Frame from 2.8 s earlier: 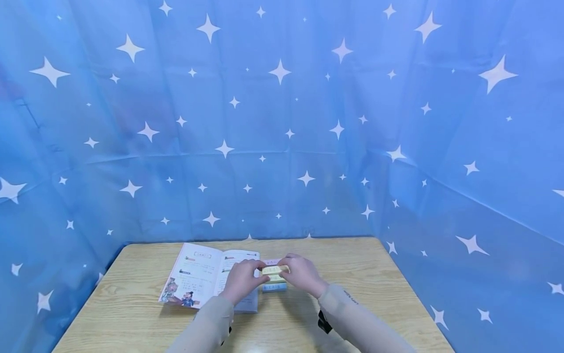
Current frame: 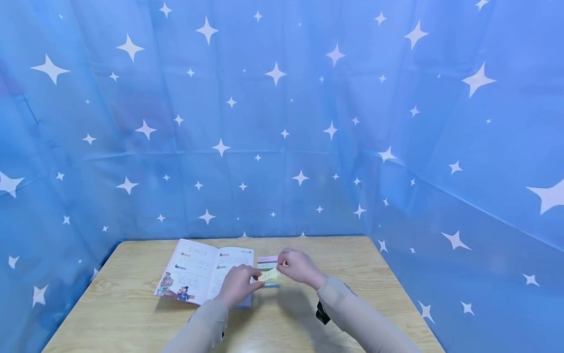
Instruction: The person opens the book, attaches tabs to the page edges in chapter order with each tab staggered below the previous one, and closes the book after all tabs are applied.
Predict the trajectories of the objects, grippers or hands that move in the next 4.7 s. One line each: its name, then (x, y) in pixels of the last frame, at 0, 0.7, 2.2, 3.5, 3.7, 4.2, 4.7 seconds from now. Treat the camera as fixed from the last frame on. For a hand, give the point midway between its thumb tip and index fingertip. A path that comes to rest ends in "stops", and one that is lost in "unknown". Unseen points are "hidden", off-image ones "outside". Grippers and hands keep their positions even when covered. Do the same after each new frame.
yellow sticky tab pad: (268, 277) (266, 282) (271, 300) stops
single yellow sticky tab: (268, 266) (273, 264) (273, 253) (261, 251) (260, 251) (258, 253) (256, 254)
left hand: (270, 282) (264, 286) (270, 307) (253, 266) stops
right hand: (285, 269) (291, 261) (290, 252) (276, 250) stops

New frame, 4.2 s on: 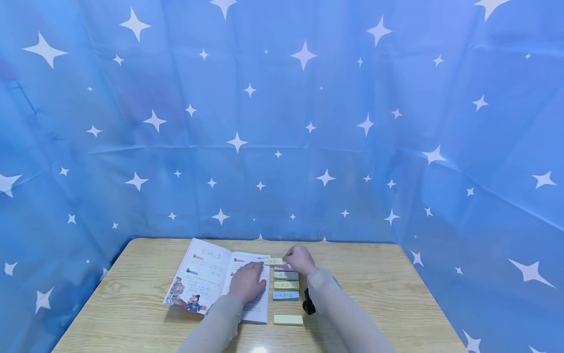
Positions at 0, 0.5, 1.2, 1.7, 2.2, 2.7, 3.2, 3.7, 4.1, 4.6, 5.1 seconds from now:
right hand: (294, 261) (293, 262) (290, 264) (284, 266) (267, 318) (261, 334) stops

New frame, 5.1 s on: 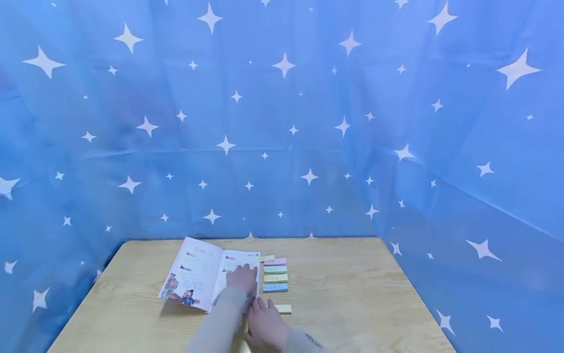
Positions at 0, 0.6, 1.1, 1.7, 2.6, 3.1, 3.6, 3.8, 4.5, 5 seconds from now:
left hand: (261, 276) (248, 304) (250, 303) (244, 304) (246, 300) (245, 297) (247, 302) (247, 302) (248, 297) (250, 296)
right hand: (255, 322) (255, 319) (256, 320) (261, 325) (259, 322) (263, 317) (259, 320) (260, 318) (265, 306) (257, 325)

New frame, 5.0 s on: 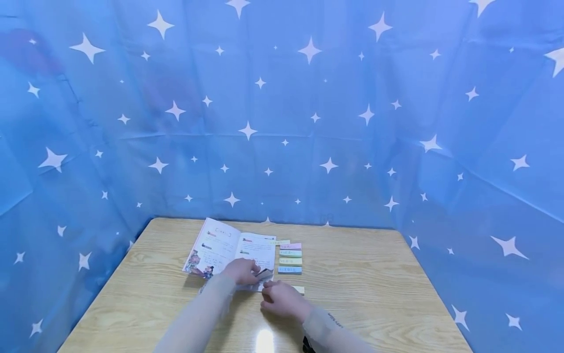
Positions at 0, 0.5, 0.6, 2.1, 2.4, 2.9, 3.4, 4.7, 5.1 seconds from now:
single yellow sticky tab: (283, 242) (283, 242) (283, 242) (267, 219) (265, 218) (250, 213) (235, 208) (197, 238) (197, 238)
left hand: (266, 278) (267, 276) (268, 275) (266, 269) (256, 272) (250, 271) (248, 272) (232, 258) (230, 258)
right hand: (272, 304) (270, 303) (270, 302) (270, 302) (270, 303) (270, 304) (270, 303) (258, 296) (238, 280)

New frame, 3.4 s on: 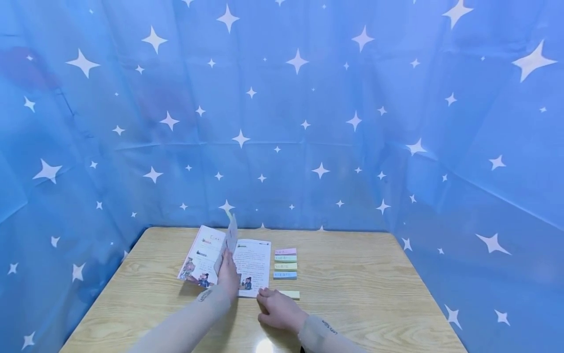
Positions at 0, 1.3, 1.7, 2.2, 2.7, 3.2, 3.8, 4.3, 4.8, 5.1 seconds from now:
single yellow sticky tab: (229, 215) (192, 246) stops
left hand: (243, 277) (226, 264) stops
right hand: (264, 308) (252, 301) (233, 286) (230, 280) (232, 269) (234, 259) (233, 258) (234, 259) (235, 257) (236, 254)

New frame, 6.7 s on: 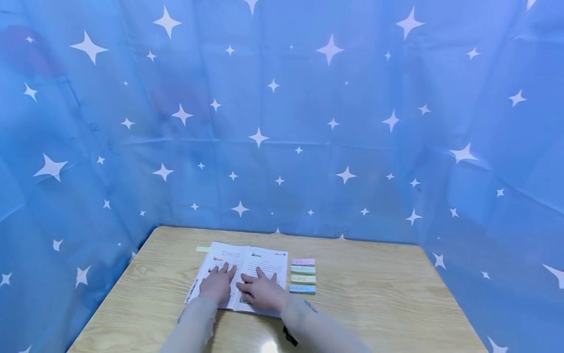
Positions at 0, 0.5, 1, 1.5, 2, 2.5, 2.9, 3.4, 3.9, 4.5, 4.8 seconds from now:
left hand: (237, 275) (236, 275) (237, 276) (255, 282) (259, 286) (259, 289) stops
right hand: (245, 293) (245, 323) (265, 325) (267, 322) (302, 274) (323, 264) (318, 265) (318, 266) (322, 266) (323, 266) (326, 268)

